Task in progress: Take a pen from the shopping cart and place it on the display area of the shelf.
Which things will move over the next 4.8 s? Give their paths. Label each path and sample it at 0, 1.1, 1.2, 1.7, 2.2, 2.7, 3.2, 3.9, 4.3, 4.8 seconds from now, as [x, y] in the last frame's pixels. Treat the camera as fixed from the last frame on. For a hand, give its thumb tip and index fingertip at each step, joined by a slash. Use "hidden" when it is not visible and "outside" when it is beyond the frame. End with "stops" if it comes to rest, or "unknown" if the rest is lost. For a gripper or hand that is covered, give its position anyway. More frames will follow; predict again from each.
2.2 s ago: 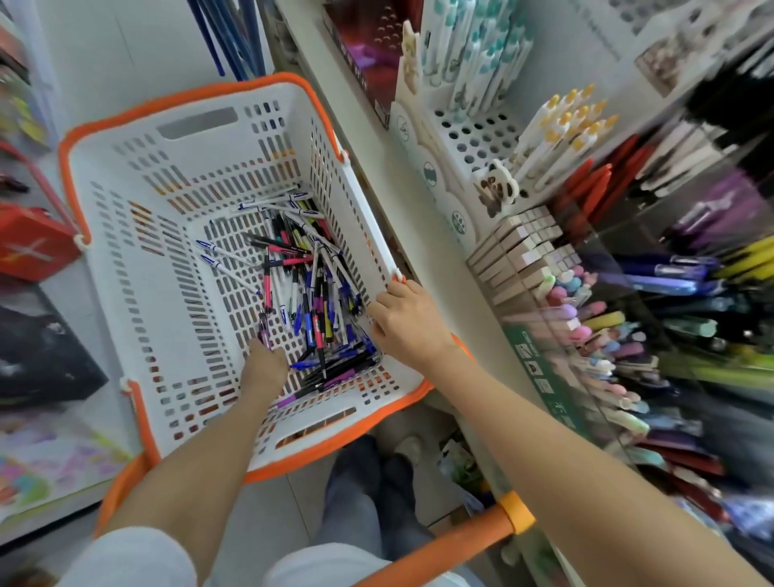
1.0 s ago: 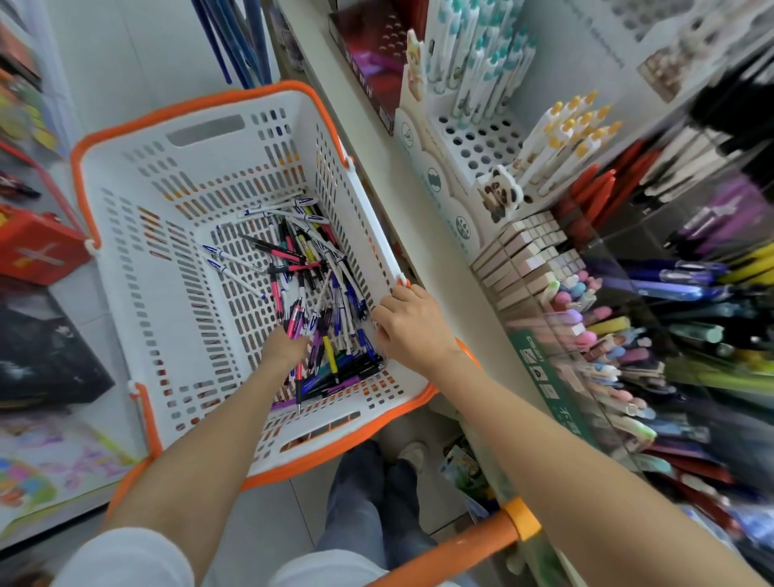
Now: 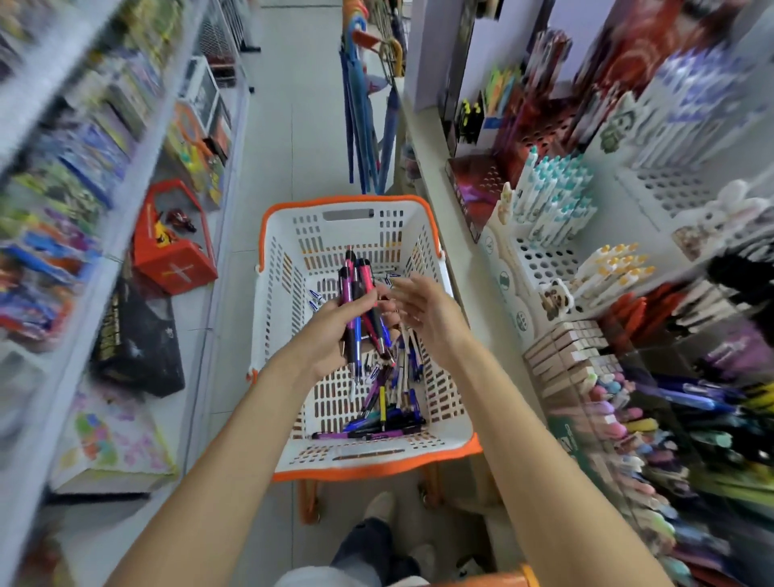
bunch of pink, blue and purple pens: [360, 309] [343, 315] [347, 314] [369, 327] [362, 331] [364, 325] [389, 344] [406, 337] [456, 319] [638, 337]
purple pen with black grip: hidden hidden hidden hidden [413, 263] [389, 310] [414, 335] hidden hidden hidden
left hand: [379, 296]/[389, 293] [371, 300]/[375, 280] [373, 296]/[383, 284] [400, 322]/[402, 325] [364, 322]/[385, 308] [362, 326]/[386, 312] [390, 341]/[409, 340] [395, 306]/[418, 314] [463, 294]/[477, 295] [670, 338]/[683, 339]
right hand: [409, 278]/[387, 288] [427, 259]/[435, 265] [402, 281]/[401, 285] [372, 291]/[380, 290] [442, 262]/[439, 250] [398, 328]/[387, 312] [426, 276]/[420, 266] [436, 288]/[435, 287] [533, 297]/[517, 291] [753, 325]/[752, 309]

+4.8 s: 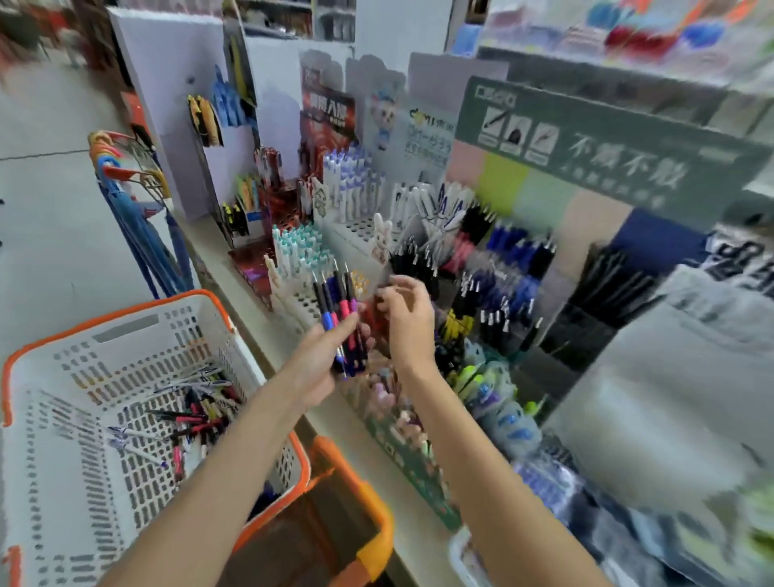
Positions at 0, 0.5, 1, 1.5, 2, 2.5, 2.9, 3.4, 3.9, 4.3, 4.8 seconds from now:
bunch of pink, blue and purple pens: [342, 324] [414, 309] [386, 300] [365, 304] [365, 305] [408, 286] [397, 293] [388, 290] [389, 291] [419, 270] [374, 272]
purple pen with black grip: hidden [431, 313] [500, 266] [447, 276] hidden hidden hidden hidden hidden hidden hidden
pink pen with black grip: hidden hidden hidden hidden hidden [426, 280] [460, 248] [482, 216] [474, 226] hidden hidden
pink pen with black grip: hidden hidden hidden hidden hidden hidden [412, 297] [401, 295] [402, 294] [433, 278] [478, 190]
translucent blue pen: hidden hidden hidden hidden hidden hidden [403, 290] [392, 284] [393, 285] [425, 264] [381, 266]
blue pen with black grip: [329, 324] [397, 314] [375, 299] [354, 304] [354, 303] [394, 289] [385, 290] [374, 285] [375, 284] [404, 266] [365, 268]
left hand: [359, 317]/[368, 314] [438, 317]/[440, 328] [406, 298]/[415, 297] [386, 301]/[394, 299] [388, 302]/[398, 303] [434, 293]/[443, 303] [418, 285]/[435, 293] [408, 285]/[421, 284] [409, 286]/[423, 284] [437, 269]/[453, 269] [393, 263]/[409, 256]
right hand: [385, 290]/[385, 282] [442, 289]/[448, 264] [533, 242]/[552, 222] [460, 251]/[469, 239] [456, 255]/[443, 240] [431, 253]/[436, 246] [483, 214]/[491, 200] [501, 182]/[506, 169] [498, 203]/[487, 197] [458, 209]/[454, 198] [514, 159]/[519, 150]

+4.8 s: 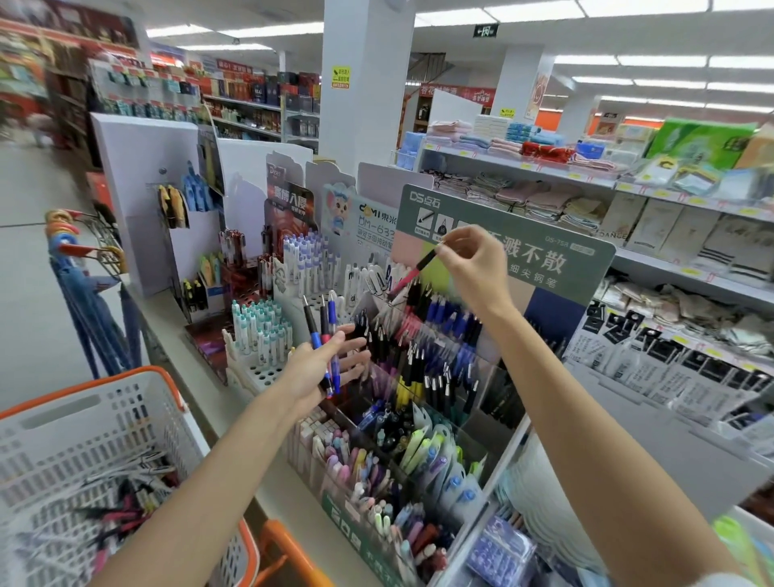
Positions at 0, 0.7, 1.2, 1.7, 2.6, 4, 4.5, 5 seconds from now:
bunch of pink, blue and purple pens: [325, 345] [340, 350] [375, 338] [366, 341] [374, 363] [348, 345] [379, 344] hidden
pink pen with black grip: [412, 274] [414, 300] hidden hidden hidden hidden hidden hidden
translucent blue pen: [333, 339] [349, 338] [390, 327] [444, 278] [457, 317] hidden hidden hidden
pink pen with black grip: hidden hidden hidden [374, 333] [379, 357] [421, 295] hidden hidden
blue pen with black grip: [317, 341] [330, 347] [363, 337] [365, 338] [371, 367] [348, 345] [380, 344] [449, 359]
left hand: [343, 336]/[358, 330] [358, 347]/[371, 341] [391, 336]/[405, 328] [391, 332]/[403, 322] [393, 345]/[408, 345] [351, 339]/[362, 342] [386, 340]/[398, 334] [421, 356]/[425, 345]
right hand: [439, 250]/[442, 244] [430, 287]/[426, 288] [453, 268]/[442, 262] [479, 252]/[482, 245] [477, 299]/[458, 300] [435, 265]/[435, 264] [446, 273]/[438, 271] [467, 322]/[464, 313]

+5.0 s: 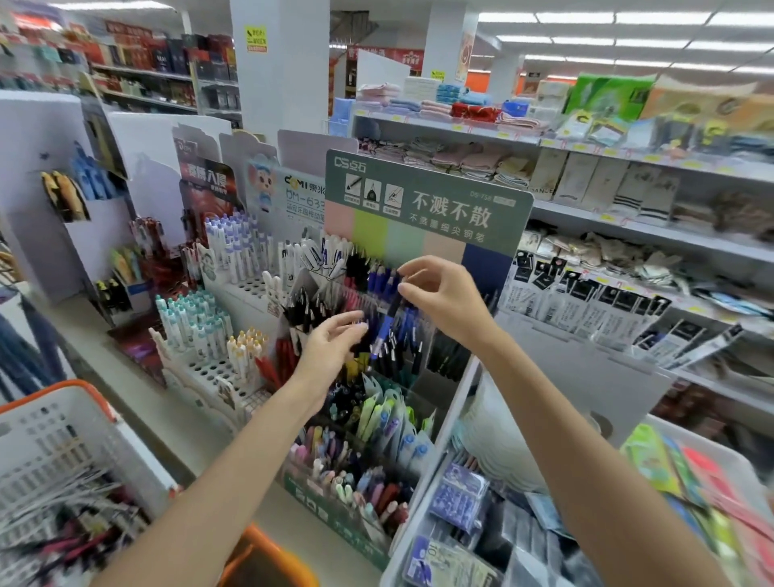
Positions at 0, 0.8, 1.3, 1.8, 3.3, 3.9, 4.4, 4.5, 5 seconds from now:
white basket with orange rim: [60, 496] [60, 496] [60, 496] [60, 496] outside outside outside outside outside
blue pen with black grip: [387, 324] [433, 374] [425, 380] hidden hidden hidden hidden hidden hidden
left hand: [362, 326]/[366, 315] [339, 352]/[346, 339] [325, 360]/[334, 348] [161, 449]/[177, 436] outside outside outside outside outside
right hand: [402, 286]/[399, 277] [445, 349]/[436, 355] [429, 333]/[418, 324] [243, 419]/[234, 410] [167, 546]/[168, 556] stops

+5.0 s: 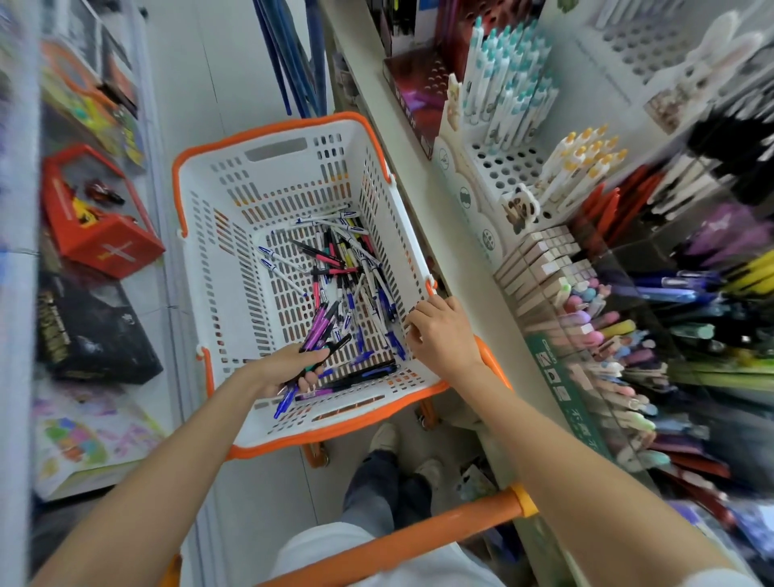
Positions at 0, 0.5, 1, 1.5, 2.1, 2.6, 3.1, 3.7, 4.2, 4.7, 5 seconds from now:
bunch of purple, black, blue and teal pens: [310, 353] [329, 305] [327, 314] [325, 309] [299, 241] [321, 285] [315, 294] [322, 299] [297, 308] [262, 306] [277, 289]
left hand: [331, 355]/[327, 362] [353, 310]/[356, 318] [347, 321]/[355, 324] [359, 294]/[360, 303] [335, 258]/[332, 247] [341, 295]/[353, 278] [344, 307]/[353, 289] [349, 324]/[360, 301] [328, 342]/[353, 315] [289, 289]/[303, 278] [302, 273]/[315, 265]
right hand: [415, 326]/[413, 331] [351, 245]/[378, 232] [355, 252]/[344, 240] [334, 239]/[329, 222] [367, 243]/[330, 254] [341, 269]/[342, 279] [360, 255]/[364, 220] [357, 261]/[366, 241] [355, 298]/[358, 301] [376, 229]/[369, 221] [327, 290]/[326, 269]

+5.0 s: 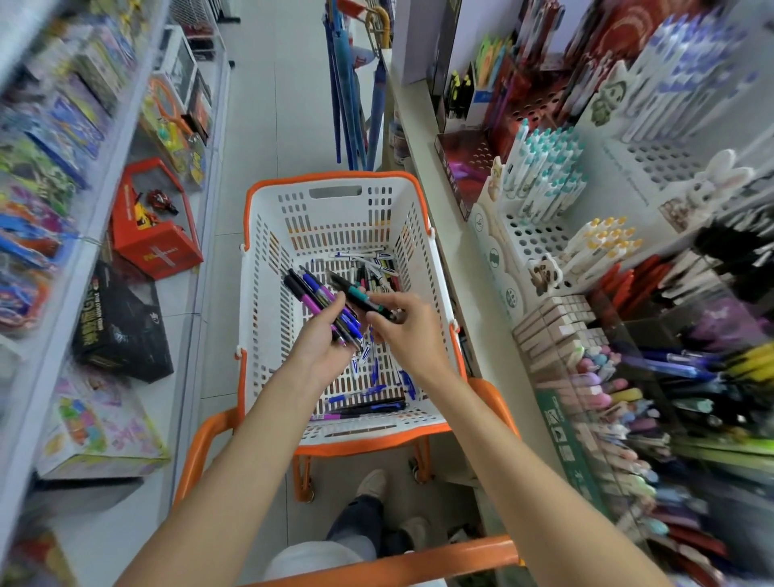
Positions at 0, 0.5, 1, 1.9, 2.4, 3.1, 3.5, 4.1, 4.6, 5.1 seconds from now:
bunch of purple, black, blue and teal pens: [324, 307] [362, 327] [373, 338] [380, 351] [357, 334] [352, 321] [385, 346] [363, 328] [352, 298] [420, 270]
left hand: [349, 297]/[360, 293] [383, 330]/[399, 323] [396, 358]/[409, 339] [396, 381]/[411, 353] [381, 349]/[391, 331] [375, 326]/[376, 316] [405, 365]/[400, 342] [380, 323]/[380, 311] [367, 285]/[364, 281] [447, 291]/[439, 268]
right hand: [368, 316]/[370, 298] [373, 293]/[374, 294] [380, 317]/[381, 305] [391, 303]/[394, 304] [444, 262]/[447, 259] [384, 296]/[379, 289] [378, 288]/[388, 298] [394, 303]/[391, 300] [423, 295]/[407, 298] [466, 288]/[414, 286]

